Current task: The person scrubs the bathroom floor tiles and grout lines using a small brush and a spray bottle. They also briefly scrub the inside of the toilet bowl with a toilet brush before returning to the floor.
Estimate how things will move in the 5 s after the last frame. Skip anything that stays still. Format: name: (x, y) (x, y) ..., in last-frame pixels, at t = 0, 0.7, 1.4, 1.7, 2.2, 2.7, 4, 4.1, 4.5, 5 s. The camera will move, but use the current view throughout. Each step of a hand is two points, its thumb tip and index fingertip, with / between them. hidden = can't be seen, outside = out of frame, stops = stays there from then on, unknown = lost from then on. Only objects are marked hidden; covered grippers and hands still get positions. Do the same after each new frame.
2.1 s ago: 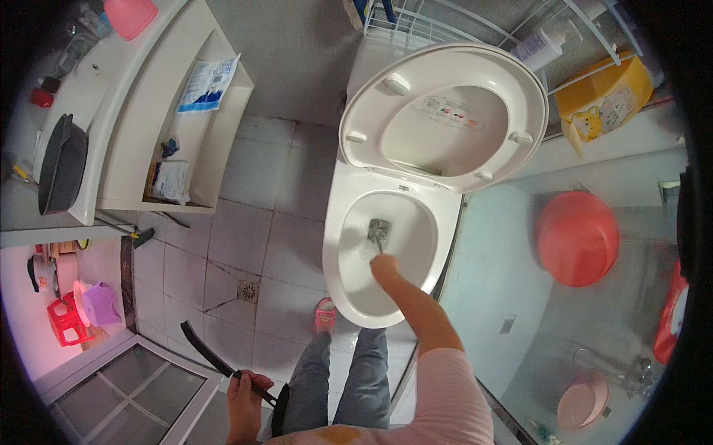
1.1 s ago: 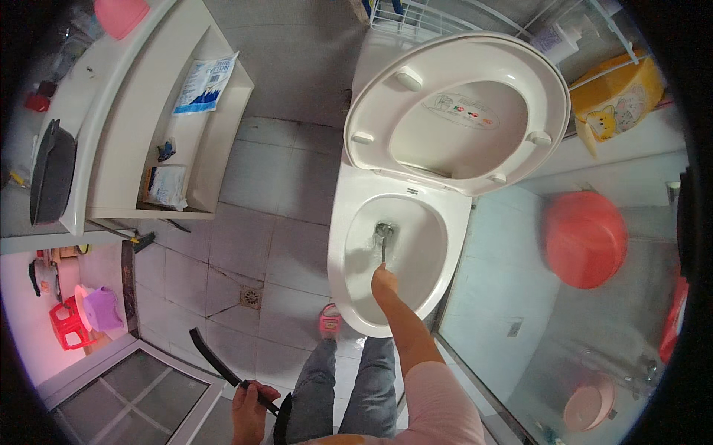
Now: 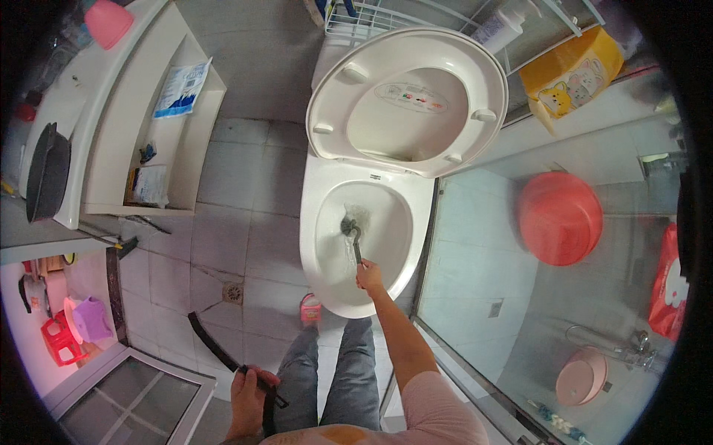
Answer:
gray toilet brush with white bristles: (358, 251) (373, 252) (358, 271) (339, 284) (351, 281) (376, 282) (460, 142) (460, 142) (460, 118) (460, 118)
narrow black crevice brush: (230, 363) (224, 357) (221, 360) (220, 362) (224, 359) (227, 351) (392, 283) (395, 280) (399, 273) (431, 261)
left hand: (249, 369)/(260, 372) (244, 366)/(254, 369) (246, 372)/(256, 374) (244, 372)/(254, 375) (248, 369)/(258, 371) (249, 364)/(259, 366) (403, 302)/(403, 317) (406, 297)/(406, 312) (406, 292)/(402, 300) (418, 296)/(417, 286)
right hand: (358, 267)/(355, 267) (377, 269)/(379, 264) (360, 308)/(360, 298) (353, 308)/(352, 295) (363, 308)/(361, 295) (387, 306)/(385, 294) (468, 114)/(470, 121) (468, 115)/(471, 121) (417, 267)/(404, 263) (429, 269)/(422, 267)

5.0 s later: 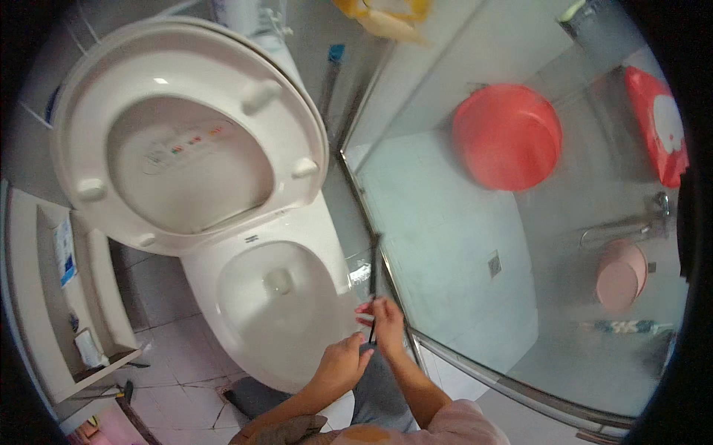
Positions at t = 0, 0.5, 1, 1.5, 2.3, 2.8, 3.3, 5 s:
narrow black crevice brush: (373, 291) (378, 278) (380, 272) (385, 271) (398, 311) (407, 326) (399, 301) (407, 335)
left hand: (370, 350)/(364, 338) (364, 347)/(368, 340) (376, 337)/(380, 326) (378, 334)/(382, 324) (373, 329)/(377, 322) (373, 324)/(378, 319) stops
right hand: (376, 302)/(367, 303) (379, 285)/(383, 278) (377, 285)/(382, 276) (382, 278)/(386, 270) (394, 325)/(398, 318) (400, 332)/(404, 327) (397, 319)/(399, 314) (403, 345)/(407, 340)

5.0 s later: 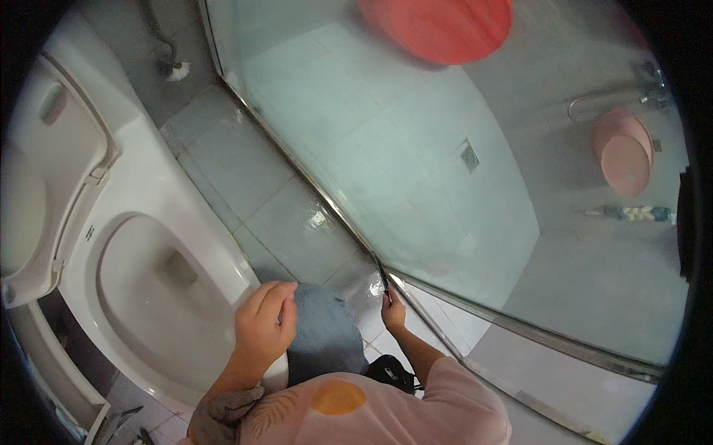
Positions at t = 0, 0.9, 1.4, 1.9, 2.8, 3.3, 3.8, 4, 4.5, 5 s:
narrow black crevice brush: (383, 277) (365, 253) (304, 177) (316, 186) (329, 201) (317, 188) (295, 167) (286, 149) (245, 99) (321, 194)
left hand: (287, 295)/(289, 287) (293, 299)/(295, 289) (300, 307)/(299, 294) (299, 309)/(299, 298) (300, 310)/(297, 295) (299, 311)/(299, 301) (309, 322)/(304, 299) (310, 321)/(306, 297) (305, 304)/(309, 328) (305, 321)/(302, 299)
right hand: (382, 292)/(386, 283) (365, 268)/(368, 257) (309, 198)/(311, 186) (328, 211)/(329, 199) (335, 219)/(335, 208) (321, 199)/(322, 189) (303, 186)/(303, 175) (292, 166)/(293, 157) (247, 113)/(249, 106) (327, 208)/(327, 198)

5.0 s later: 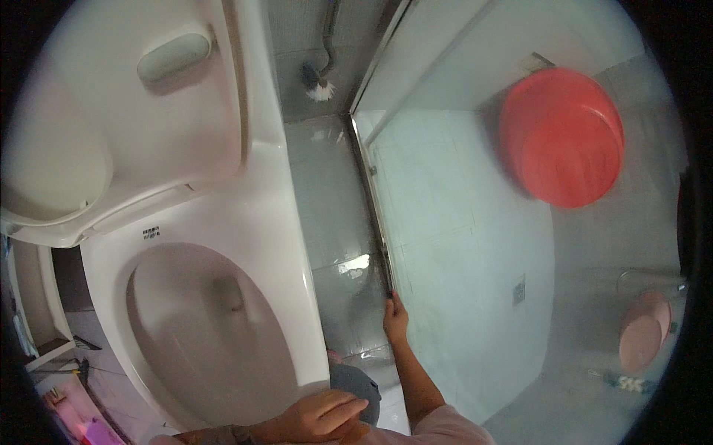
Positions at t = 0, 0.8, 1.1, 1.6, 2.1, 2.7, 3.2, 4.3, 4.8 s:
narrow black crevice brush: (389, 280) (386, 265) (384, 241) (371, 253) (381, 319) (334, 272) (350, 286) (294, 296) (286, 207)
left hand: (356, 420)/(365, 404) (355, 408)/(361, 402) (356, 411)/(363, 402) (354, 414)/(363, 405) (354, 417)/(359, 405) (344, 420)/(351, 408) (356, 417)/(357, 406) (358, 415)/(360, 406) (333, 428)/(345, 411)
right hand: (388, 297)/(392, 286) (386, 283)/(389, 273) (383, 266)/(388, 256) (366, 272)/(373, 262) (378, 334)/(384, 323) (341, 298)/(341, 286) (361, 307)/(361, 300) (297, 319)/(300, 326) (278, 227)/(278, 240)

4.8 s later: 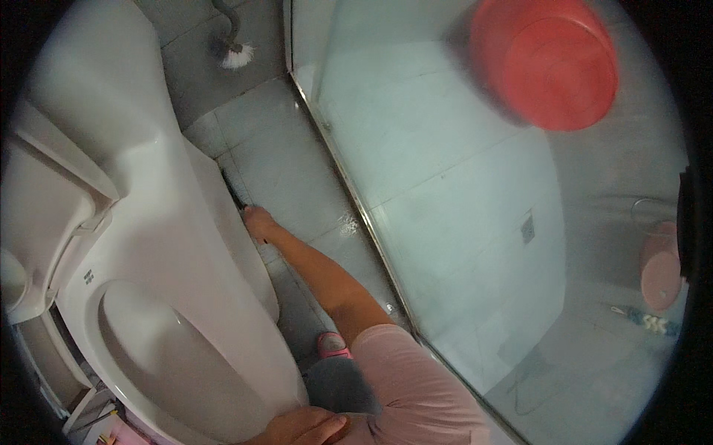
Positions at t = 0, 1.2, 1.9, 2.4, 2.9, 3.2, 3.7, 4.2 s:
narrow black crevice brush: (237, 198) (271, 279) (291, 231) (175, 79) (291, 254) (254, 266) (230, 220) (220, 199)
left hand: (324, 435)/(328, 417) (333, 438)/(340, 424) (328, 403)/(328, 393) (274, 434)/(279, 424) (309, 394)/(312, 390) (297, 402)/(296, 404) (303, 418)/(302, 416) (306, 418)/(301, 413)
right hand: (234, 221)/(240, 234) (282, 290)/(284, 300) (292, 263)/(294, 265) (180, 203)/(182, 195) (305, 270)/(302, 261) (268, 277)/(266, 267) (235, 230)/(234, 215) (229, 213)/(229, 195)

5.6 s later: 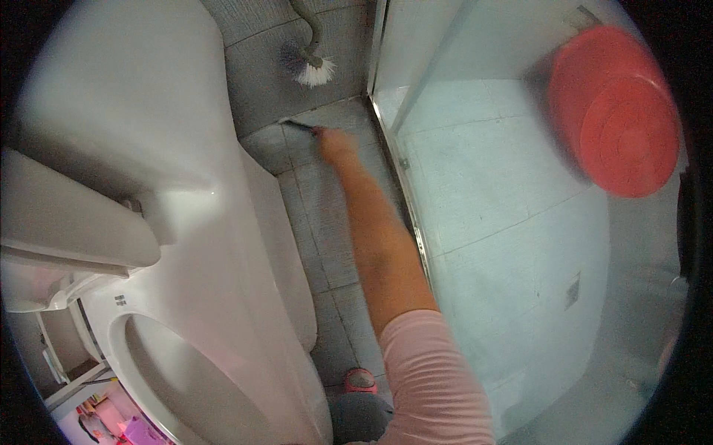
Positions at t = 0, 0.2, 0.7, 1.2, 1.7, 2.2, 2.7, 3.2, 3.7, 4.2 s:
narrow black crevice brush: (305, 127) (297, 129) (289, 113) (318, 112) (287, 152) (281, 160) (274, 174) (269, 149) (339, 125) (330, 130)
right hand: (323, 142)/(316, 133) (314, 141)/(307, 132) (317, 128)/(319, 121) (331, 117)/(334, 112) (305, 164)/(302, 162) (311, 165)/(313, 158) (305, 175)/(306, 168) (287, 164)/(282, 153) (352, 150)/(346, 136) (343, 152)/(344, 139)

